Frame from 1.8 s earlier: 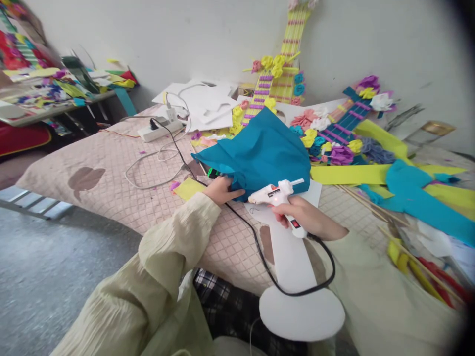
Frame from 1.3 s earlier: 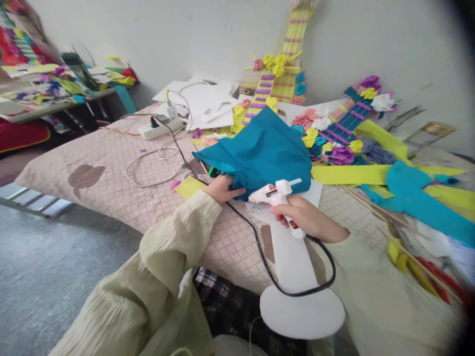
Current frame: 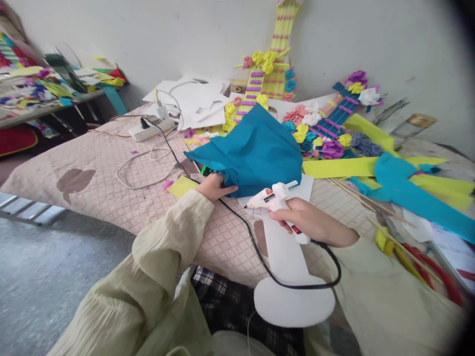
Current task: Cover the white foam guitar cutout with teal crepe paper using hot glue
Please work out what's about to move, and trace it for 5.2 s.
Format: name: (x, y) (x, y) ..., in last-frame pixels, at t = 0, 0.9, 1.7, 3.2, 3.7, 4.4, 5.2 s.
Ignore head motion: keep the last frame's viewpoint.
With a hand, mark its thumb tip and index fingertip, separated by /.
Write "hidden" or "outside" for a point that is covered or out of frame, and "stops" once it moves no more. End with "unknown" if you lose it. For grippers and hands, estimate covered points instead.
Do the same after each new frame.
white hot glue gun: (277, 201) (291, 210) (318, 209) (341, 189) (347, 194) (354, 208) (349, 221)
right hand: (270, 213)/(283, 226) (286, 224)/(302, 237) (309, 223)/(324, 241) (327, 196)/(333, 211) (331, 205)/(340, 219) (339, 215)/(349, 231) (334, 231)/(343, 247)

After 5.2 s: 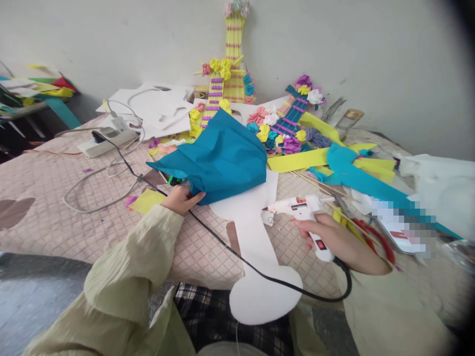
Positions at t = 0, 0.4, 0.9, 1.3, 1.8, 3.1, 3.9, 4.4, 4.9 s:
white hot glue gun: (305, 210) (307, 203) (306, 199) (304, 192) (324, 189) (331, 195) (322, 209) hidden hidden
left hand: (204, 194)/(187, 200) (204, 194)/(187, 200) (204, 195)/(186, 201) (204, 194)/(187, 201) (203, 196)/(189, 202) (184, 159)/(193, 163) (202, 168)/(196, 145) (199, 164)/(199, 148) (198, 169)/(198, 155)
right hand: (294, 221)/(303, 234) (296, 214)/(305, 229) (293, 209)/(303, 223) (291, 202)/(299, 216) (311, 194)/(309, 202) (319, 211)/(318, 208) (317, 190)/(315, 203) unknown

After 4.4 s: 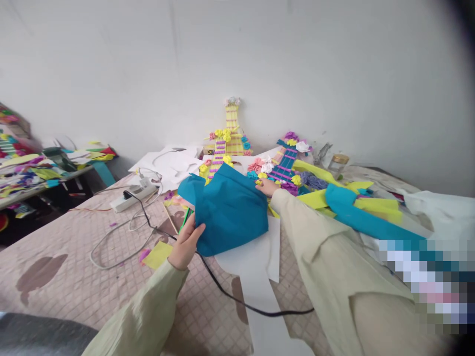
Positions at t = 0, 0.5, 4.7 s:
large teal crepe paper sheet: (226, 210) (228, 210) (324, 346)
left hand: (206, 221)/(206, 206) (205, 226)/(205, 210) (231, 220)/(229, 213)

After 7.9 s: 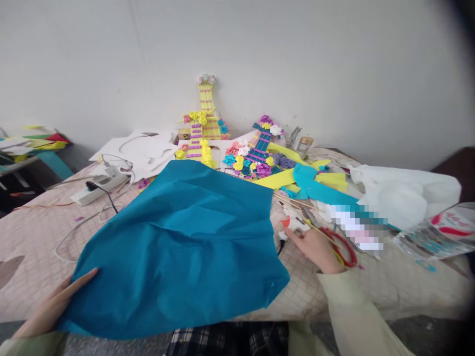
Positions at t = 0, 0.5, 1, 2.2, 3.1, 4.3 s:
large teal crepe paper sheet: hidden hidden (197, 254) (185, 242) (196, 228) (185, 227)
short pale stick: hidden hidden hidden (200, 253) (181, 270) hidden

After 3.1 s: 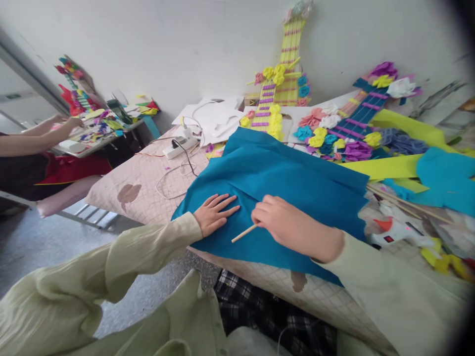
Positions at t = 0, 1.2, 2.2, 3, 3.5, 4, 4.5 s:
large teal crepe paper sheet: (278, 198) (266, 194) (283, 204) (310, 208) stops
short pale stick: (246, 232) hidden (235, 197) (236, 183) (244, 196) (248, 211) (245, 218)
left hand: (229, 222)/(240, 207) (223, 217)/(227, 195) (225, 203)/(227, 203) (238, 195)/(237, 180) (239, 206)/(242, 195) (239, 225)/(247, 213) (234, 221)/(237, 220)
right hand: (261, 220)/(260, 229) (227, 219)/(220, 204) (303, 192)/(295, 189) (329, 185)/(319, 183) (382, 210)/(368, 207) (437, 249)/(415, 235) (388, 288)/(367, 281)

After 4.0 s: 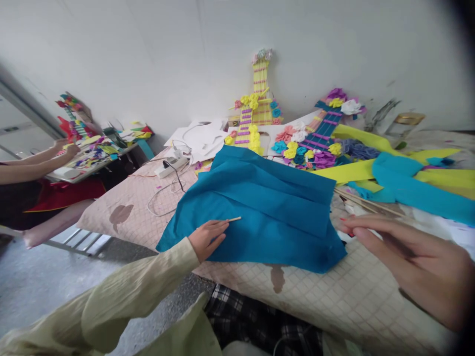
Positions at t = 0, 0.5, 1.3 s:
left hand: (224, 234)/(232, 222) (219, 231)/(222, 229) (257, 258)/(275, 247)
right hand: (356, 234)/(346, 226) (330, 271)/(317, 268) (450, 231)/(433, 227)

